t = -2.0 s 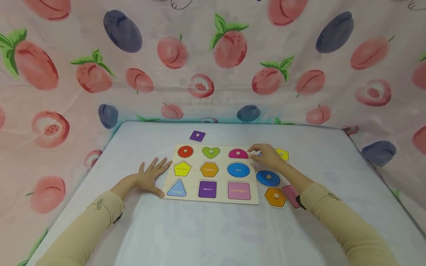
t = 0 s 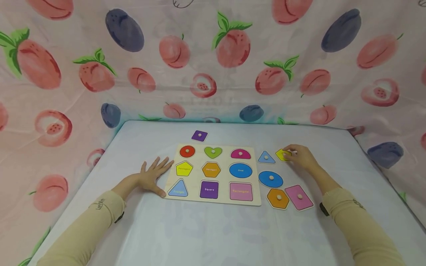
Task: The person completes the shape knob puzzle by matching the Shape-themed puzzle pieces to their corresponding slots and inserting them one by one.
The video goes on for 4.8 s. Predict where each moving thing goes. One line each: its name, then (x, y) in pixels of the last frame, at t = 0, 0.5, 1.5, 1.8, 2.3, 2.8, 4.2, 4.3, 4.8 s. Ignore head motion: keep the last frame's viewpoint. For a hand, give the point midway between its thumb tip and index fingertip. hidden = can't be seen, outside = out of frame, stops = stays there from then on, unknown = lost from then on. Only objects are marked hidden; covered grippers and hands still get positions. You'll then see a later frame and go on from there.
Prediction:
yellow pentagon puzzle piece: (284, 155) (283, 155) (281, 156) (277, 156) (274, 157) (263, 157) (213, 168) (210, 169) (198, 171)
right hand: (284, 153) (284, 154) (281, 154) (278, 154) (273, 154) (263, 155) (214, 167) (210, 168) (198, 171)

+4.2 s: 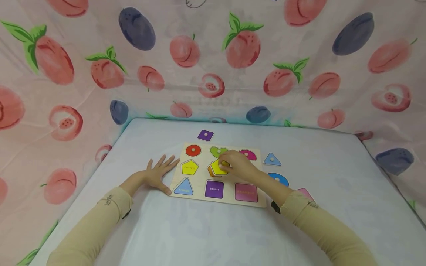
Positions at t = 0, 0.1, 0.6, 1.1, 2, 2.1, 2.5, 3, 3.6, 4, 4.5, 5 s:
yellow pentagon puzzle piece: (220, 168) (216, 169) (204, 171) (195, 171) (189, 167) stops
right hand: (220, 167) (216, 168) (204, 170) (196, 168) (188, 165) (189, 165) (189, 165) (190, 165) (194, 167) (198, 167) (208, 169) (218, 169)

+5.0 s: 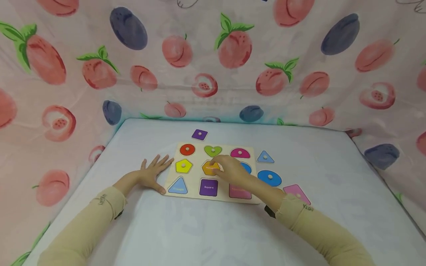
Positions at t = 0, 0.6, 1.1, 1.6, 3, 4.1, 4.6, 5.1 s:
orange hexagon puzzle piece: (276, 196) (276, 196) (276, 196) (276, 196) (278, 195) (255, 179) (242, 171) (226, 166)
right hand: (212, 168) (233, 171) (253, 178) (270, 187) (276, 195) (255, 180) (241, 172) (226, 166)

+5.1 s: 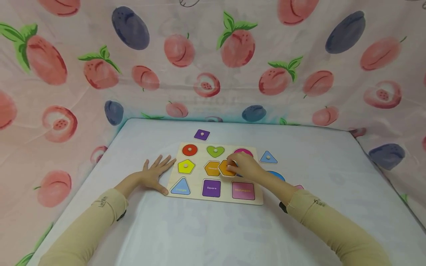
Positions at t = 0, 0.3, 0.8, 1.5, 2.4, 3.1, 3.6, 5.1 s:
orange hexagon puzzle piece: (228, 168) (220, 168) (214, 170) stops
right hand: (228, 168) (220, 168) (213, 170) (213, 168) (213, 168) (214, 168) (220, 170) (246, 178)

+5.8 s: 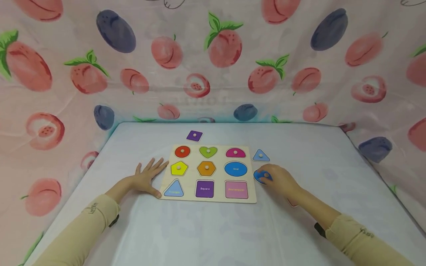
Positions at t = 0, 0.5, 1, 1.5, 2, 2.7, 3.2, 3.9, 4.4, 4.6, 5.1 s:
blue oval puzzle piece: (265, 176) (266, 175) (265, 175) (265, 176) (265, 175) (257, 173) (248, 170) (237, 168) stops
right hand: (260, 176) (266, 175) (265, 175) (266, 175) (266, 174) (258, 172) (249, 169) (238, 167) stops

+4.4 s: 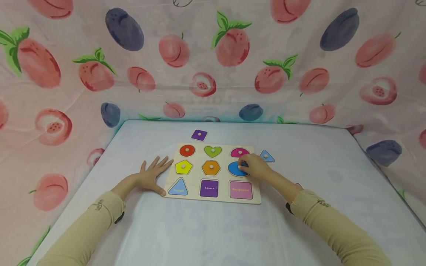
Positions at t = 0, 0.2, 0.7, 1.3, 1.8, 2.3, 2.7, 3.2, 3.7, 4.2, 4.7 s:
right hand: (240, 167) (240, 168) (241, 168) (241, 169) (241, 166) (251, 162) (258, 157) (263, 155) (266, 154) stops

